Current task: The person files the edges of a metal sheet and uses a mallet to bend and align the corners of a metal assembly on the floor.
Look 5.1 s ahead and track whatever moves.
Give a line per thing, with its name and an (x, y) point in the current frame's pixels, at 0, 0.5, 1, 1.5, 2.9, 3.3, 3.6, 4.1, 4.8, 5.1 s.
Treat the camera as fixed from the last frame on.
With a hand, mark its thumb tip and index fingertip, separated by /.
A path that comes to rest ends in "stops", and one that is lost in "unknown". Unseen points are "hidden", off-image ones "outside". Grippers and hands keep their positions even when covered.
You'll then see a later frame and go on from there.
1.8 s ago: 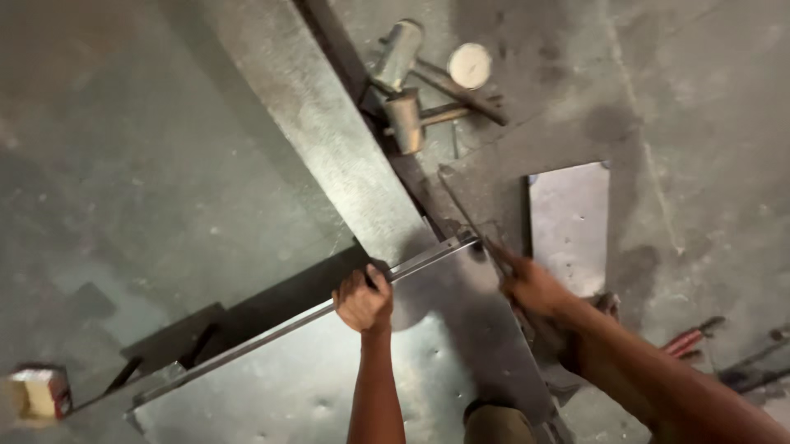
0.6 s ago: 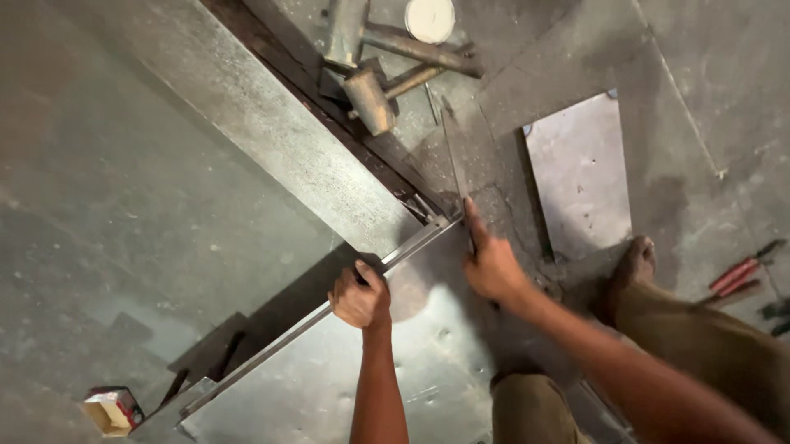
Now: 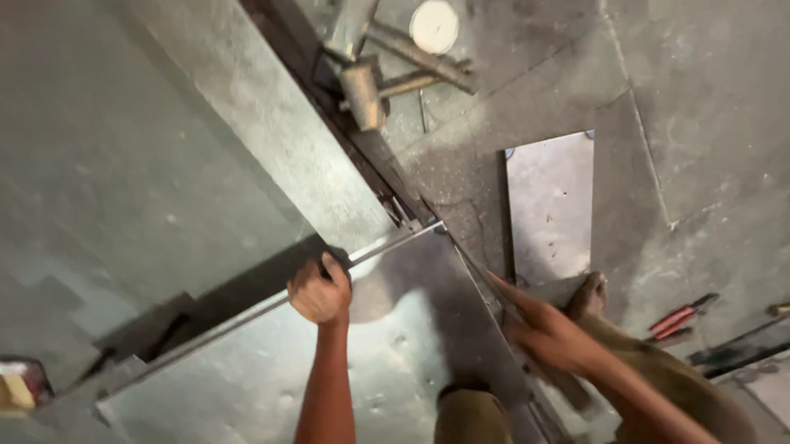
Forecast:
long flat metal file: (494, 287) (504, 318) (484, 332) (450, 272) (500, 257) (455, 300) (442, 256) (439, 294) (462, 278) (451, 258)
left hand: (325, 251)/(322, 268) (322, 252)/(319, 270) (321, 253)/(319, 270) (326, 255)/(325, 270) (241, 312)/(234, 310) (239, 315)/(230, 314) (236, 318)/(232, 315) (242, 313)/(240, 313) (253, 303)/(254, 304) (252, 306)/(254, 307)
right hand: (508, 326)/(487, 269) (515, 343)/(486, 285) (485, 370)/(471, 299) (449, 319)/(449, 260) (496, 284)/(480, 257) (464, 323)/(440, 270) (454, 294)/(435, 235) (463, 339)/(440, 284) (464, 304)/(466, 264) (440, 323)/(458, 271)

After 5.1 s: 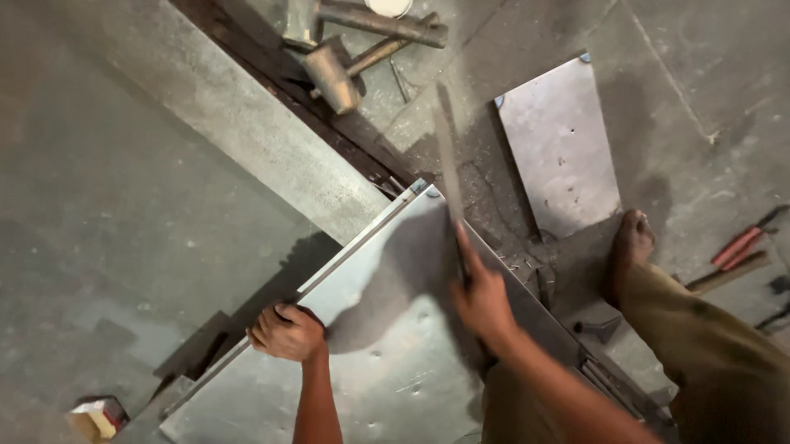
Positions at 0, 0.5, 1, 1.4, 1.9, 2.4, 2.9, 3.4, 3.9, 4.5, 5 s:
long flat metal file: (457, 216) (413, 227) (546, 133) (615, 430) (506, 372) (504, 392) (510, 383) (510, 378) (531, 376) (514, 397) (507, 395)
left hand: (276, 304)/(280, 306) (277, 298)/(283, 301) (271, 286)/(266, 288) (279, 278)/(269, 271) (568, 334)/(597, 303) (547, 348)/(576, 303) (544, 350)/(571, 297) (562, 356)/(593, 303) (584, 341)/(614, 298) (538, 359)/(569, 309) (543, 361)/(573, 313)
right hand: (460, 285)/(467, 227) (438, 280)/(419, 230) (533, 215)/(556, 142) (576, 438)/(618, 435) (493, 386)/(515, 374) (476, 403)/(480, 399) (483, 406)/(489, 401) (468, 391)/(488, 376) (490, 391)/(506, 382) (496, 407)/(512, 394) (475, 408)/(484, 406)

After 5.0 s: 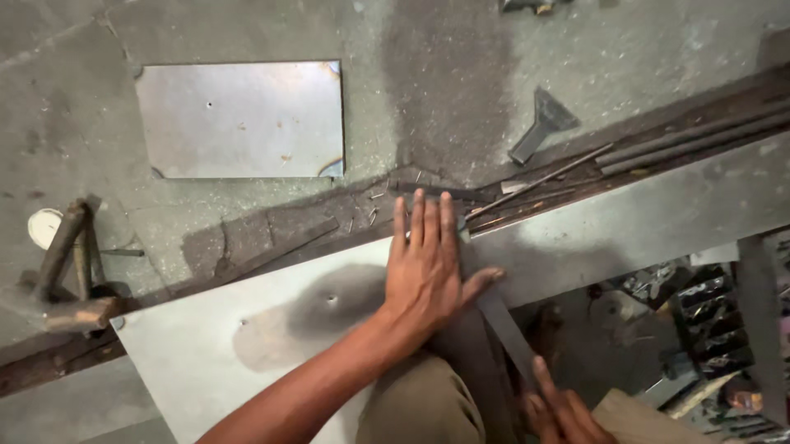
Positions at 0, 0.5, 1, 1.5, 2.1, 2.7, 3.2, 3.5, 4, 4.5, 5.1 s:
long flat metal file: (512, 339) (500, 343) (496, 336) (494, 322) (526, 286) (497, 282) (459, 218) (462, 320) (499, 272) (478, 222) (477, 302)
left hand: (494, 258)/(439, 182) (483, 262)/(423, 187) (475, 257)/(419, 184) (479, 242)/(419, 162) (325, 203)/(287, 183) (322, 202)/(300, 197) (318, 201)/(306, 203) (315, 203)/(304, 208) (314, 203)/(304, 210) stops
right hand: (523, 382)/(529, 368) (516, 389)/(511, 344) (510, 374)/(507, 334) (516, 370)/(522, 337) (522, 334)/(527, 271) (489, 311)/(482, 241) (454, 274)/(473, 210) (447, 356)/(470, 289) (490, 310)/(487, 242) (475, 274)/(480, 210) (467, 343)/(482, 271)

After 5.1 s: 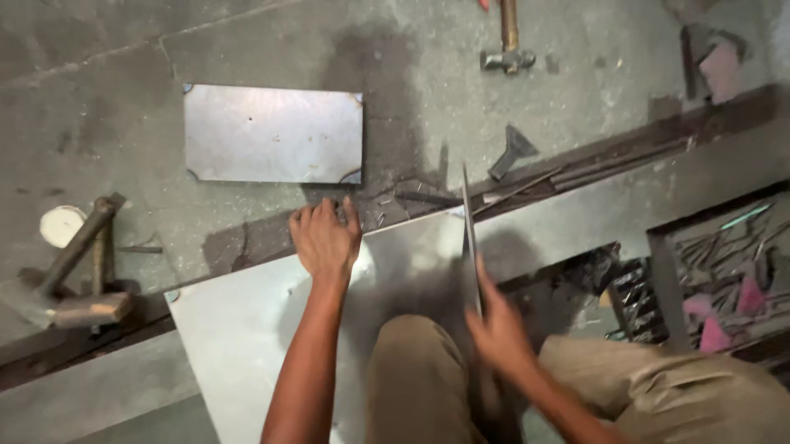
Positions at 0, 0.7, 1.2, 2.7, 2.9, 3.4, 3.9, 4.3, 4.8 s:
long flat metal file: (476, 274) (578, 206) (553, 206) (483, 218) (472, 276) (481, 285) (548, 212) (515, 221) (543, 233)
left hand: (347, 198)/(336, 211) (351, 196)/(338, 207) (354, 198)/(339, 209) (349, 199)/(336, 208) (347, 200)/(335, 209) (344, 205)/(333, 214) (446, 185)/(437, 194) (466, 198)/(446, 217) (466, 187)/(445, 207)
right hand: (469, 307)/(480, 249) (622, 227)/(569, 193) (588, 208)/(525, 194) (484, 233)/(461, 209) (499, 330)/(471, 264) (505, 325)/(481, 265) (589, 220)/(528, 199) (548, 228)/(532, 230) (563, 260)/(512, 227)

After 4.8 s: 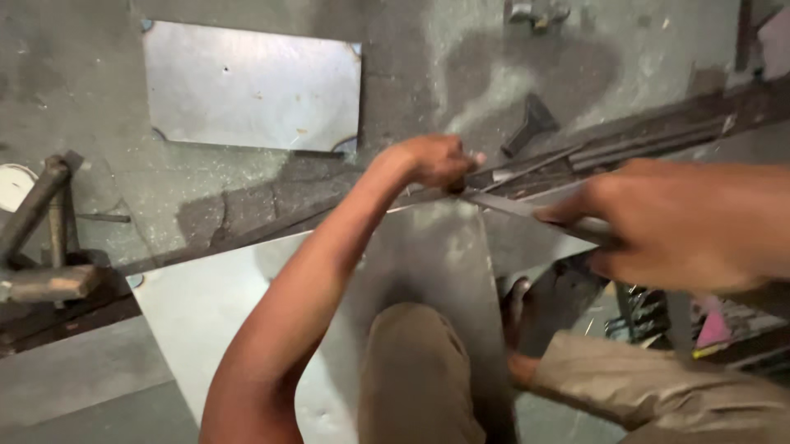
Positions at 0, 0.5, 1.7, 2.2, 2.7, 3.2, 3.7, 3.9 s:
long flat metal file: (562, 223) (496, 265) (475, 219) (500, 184) (476, 207) (515, 94) (145, 261) (125, 317)
left hand: (476, 162)/(450, 182) (439, 179)/(430, 170) (347, 179)/(330, 186) (347, 181)/(332, 190) (349, 176)/(334, 193) (312, 228)/(286, 207) (233, 374)/(236, 385) (243, 368)/(245, 384)
right hand: (589, 264)/(530, 217) (510, 322)/(495, 252) (462, 260)/(474, 207) (481, 237)/(511, 199) (484, 241)/(488, 228) (507, 124)/(515, 82) (160, 262)/(167, 232) (134, 319)/(127, 284)

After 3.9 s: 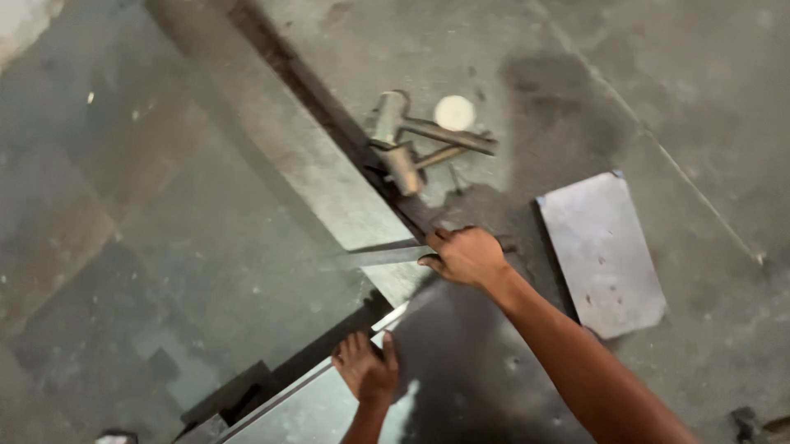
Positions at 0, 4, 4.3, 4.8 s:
left hand: (386, 331)/(362, 329) outside outside outside/(510, 426)
right hand: (426, 265)/(441, 243) (547, 364)/(534, 347) (567, 427)/(546, 404) outside

